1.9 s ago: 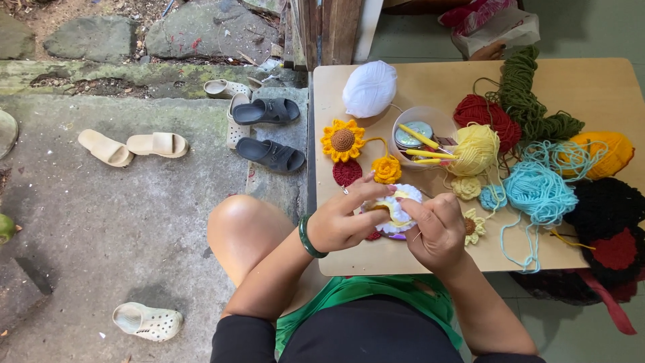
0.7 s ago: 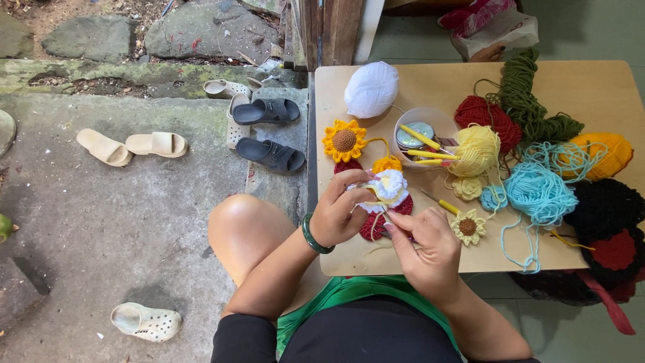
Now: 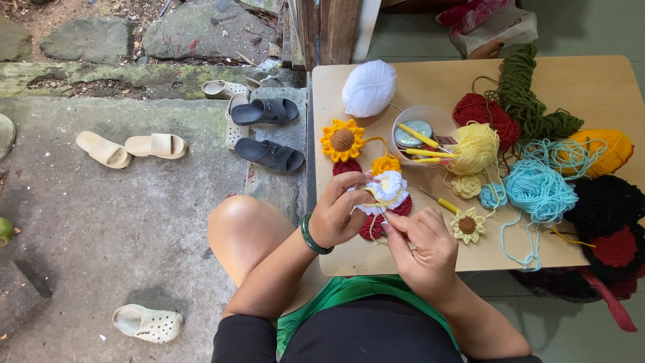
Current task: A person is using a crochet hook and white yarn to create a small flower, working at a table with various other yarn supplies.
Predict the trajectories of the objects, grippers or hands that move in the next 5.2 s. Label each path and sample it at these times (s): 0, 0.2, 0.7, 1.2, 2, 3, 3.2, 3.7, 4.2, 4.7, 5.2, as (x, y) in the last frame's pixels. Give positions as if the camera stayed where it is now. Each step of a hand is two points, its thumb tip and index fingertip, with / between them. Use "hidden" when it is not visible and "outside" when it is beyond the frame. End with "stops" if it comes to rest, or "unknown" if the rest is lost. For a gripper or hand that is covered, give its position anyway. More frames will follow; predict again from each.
left hand: (362, 201)/(369, 199) (361, 202)/(370, 200) (362, 203)/(374, 202) (372, 202)/(372, 200) (371, 208)/(369, 204) (377, 211)/(368, 205) (378, 212)/(370, 205) (375, 213)/(370, 205) (383, 217)/(373, 204) (374, 213)/(371, 205) (382, 213)/(374, 203)
right hand: (387, 223)/(387, 213) (385, 223)/(387, 212) (380, 217)/(382, 216) (383, 218)/(384, 220) (383, 227)/(386, 224) (380, 230)/(383, 225) (381, 228)/(382, 226) (381, 227)/(382, 224) (383, 225)/(387, 224) stops

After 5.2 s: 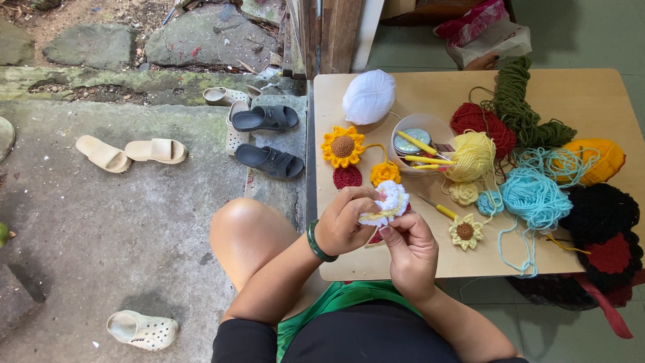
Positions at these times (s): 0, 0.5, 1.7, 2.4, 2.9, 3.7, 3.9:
white and yellow crochet flower: (389, 203) (387, 217) (394, 230) (390, 224) (389, 225) (390, 232) (390, 233)
metal yarn needle: (385, 223) hidden hidden (402, 227) (398, 225) (395, 228) (395, 229)
left hand: (382, 218)/(375, 208) (375, 214)/(388, 212) (384, 238)/(389, 234) (380, 228)/(383, 236) (380, 226)/(384, 235) (381, 234)/(383, 240) (382, 234)/(384, 241)
right hand: (384, 228)/(389, 227) (391, 215)/(391, 208) (540, 192)/(522, 173) (423, 227)/(409, 225) (416, 226)/(405, 223) (420, 224)/(402, 229) (424, 225)/(403, 231)

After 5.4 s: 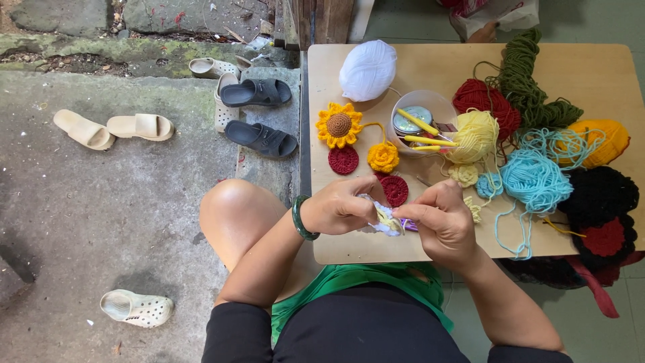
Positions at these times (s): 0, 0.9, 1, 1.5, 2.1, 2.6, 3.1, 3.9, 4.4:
white and yellow crochet flower: (385, 218) (388, 200) (387, 200) (382, 186) (366, 161) (371, 163) (379, 194) (391, 200) (388, 222)
left hand: (375, 217)/(375, 223) (378, 203)/(379, 207) (378, 202)/(380, 206) (375, 198)/(371, 196) (361, 176)/(359, 176) (360, 171)/(362, 172) (368, 197)/(371, 180) (375, 207)/(394, 180) (376, 225)/(389, 210)
right hand: (414, 203)/(395, 216) (412, 207)/(411, 187) (393, 219)/(402, 210) (381, 267)/(389, 263) (382, 269)/(381, 270) (374, 264)/(377, 267) (377, 209)/(385, 189) (404, 204)/(402, 209) (381, 227)/(405, 207)

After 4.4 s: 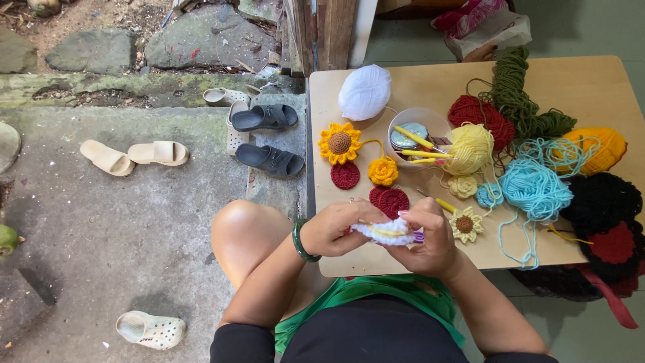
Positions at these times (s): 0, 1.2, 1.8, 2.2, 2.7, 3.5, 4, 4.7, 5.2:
white and yellow crochet flower: (386, 232) (386, 217) (386, 230) (383, 224) (385, 209) (381, 198) (391, 206) (382, 207) (387, 235)
left hand: (374, 235)/(386, 220) (378, 216)/(381, 197) (381, 248)/(388, 205) (379, 227)/(382, 208) (382, 192)/(384, 185) (378, 199)/(371, 170) (374, 212)/(373, 185) (376, 218)/(363, 167) (375, 246)/(372, 229)
right hand: (379, 237)/(400, 217) (381, 231)/(393, 227) (381, 244)/(390, 216) (381, 232)/(386, 213) (397, 194)/(388, 201) (388, 206)/(386, 161) (401, 177)/(396, 194) (385, 223)/(391, 207) (388, 240)/(392, 224)

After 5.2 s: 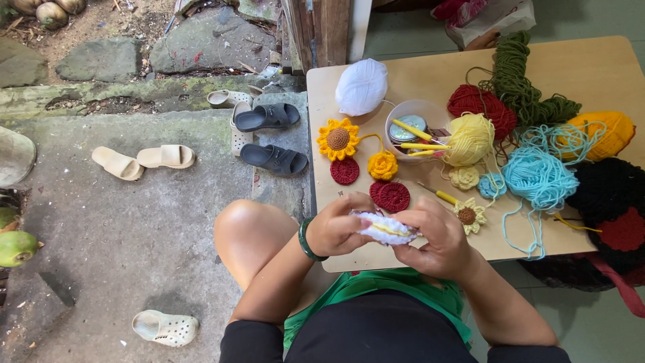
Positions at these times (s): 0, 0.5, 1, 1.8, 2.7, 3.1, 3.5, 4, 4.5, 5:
white and yellow crochet flower: (385, 229) (383, 228) (385, 229) (388, 222) (394, 228) (387, 237) (394, 223) (384, 202) (378, 195) (378, 193)
metal yarn needle: hidden hidden hidden hidden hidden hidden hidden hidden (386, 233) (414, 217)
left hand: (375, 241)/(370, 224) (373, 239)/(373, 247) (368, 231)/(355, 241) (375, 226)/(386, 234) (381, 229)/(389, 233) (377, 241)/(370, 236) (381, 233)/(392, 227) (379, 221)/(381, 219) (376, 221)/(377, 214) (365, 208)/(372, 205)
right hand: (387, 234)/(389, 218) (396, 234)/(404, 236) (393, 244)/(394, 251) (391, 236)/(416, 234) (402, 230)/(406, 234) (390, 242)/(397, 228) (397, 228)/(407, 223) (400, 232)/(410, 206) (400, 249)/(389, 243) (419, 224)/(419, 209)

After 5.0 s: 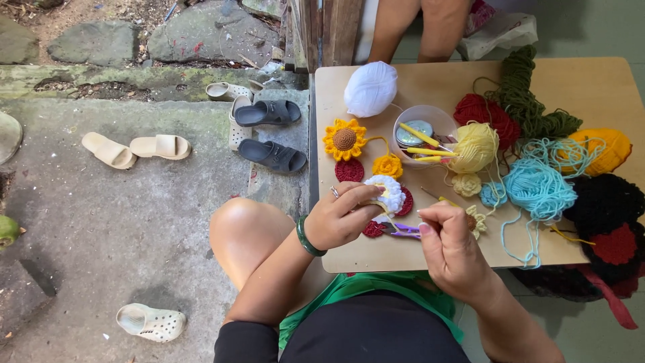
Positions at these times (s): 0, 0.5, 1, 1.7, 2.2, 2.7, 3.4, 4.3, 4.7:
metal yarn needle: (419, 222) (397, 212) (394, 217) (392, 216) (390, 220) stops
right hand: (424, 229)/(425, 214) (421, 224)/(405, 210) (405, 223)/(399, 217) (404, 226)/(396, 213) (400, 222)/(394, 215) (391, 227)/(390, 222) stops

